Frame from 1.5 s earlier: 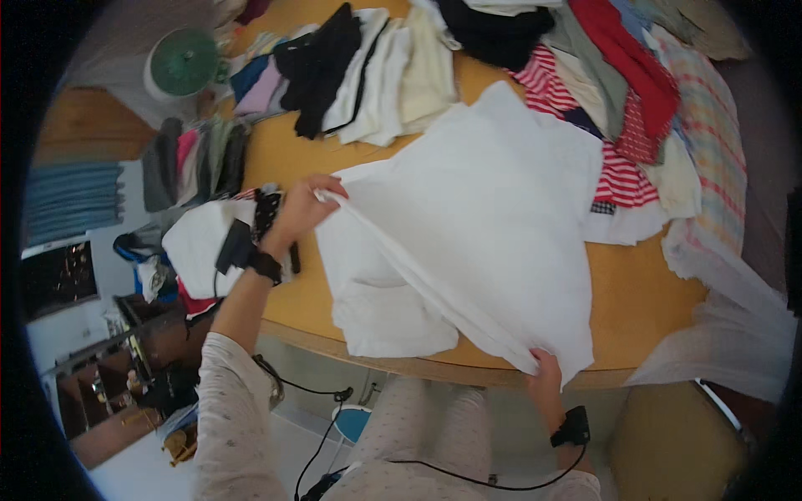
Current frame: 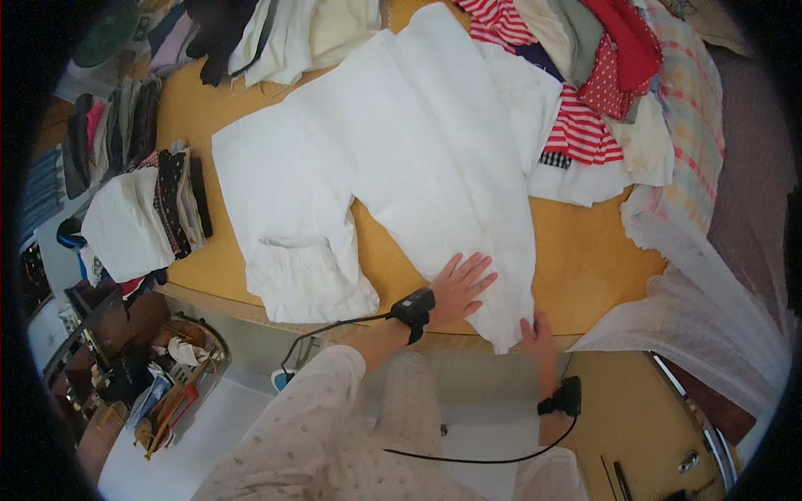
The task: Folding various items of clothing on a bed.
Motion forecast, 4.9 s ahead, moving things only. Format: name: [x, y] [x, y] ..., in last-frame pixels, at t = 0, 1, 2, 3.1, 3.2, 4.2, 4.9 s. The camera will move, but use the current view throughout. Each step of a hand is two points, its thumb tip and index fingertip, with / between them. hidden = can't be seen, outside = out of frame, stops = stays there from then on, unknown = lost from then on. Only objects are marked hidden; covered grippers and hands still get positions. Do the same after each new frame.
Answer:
white trousers: [445, 169] [437, 153] stops
left hand: [480, 304]/[496, 276] [340, 291]/[314, 229] [331, 263]/[320, 229] unknown
right hand: [521, 324]/[527, 319] [465, 275]/[457, 233] unknown

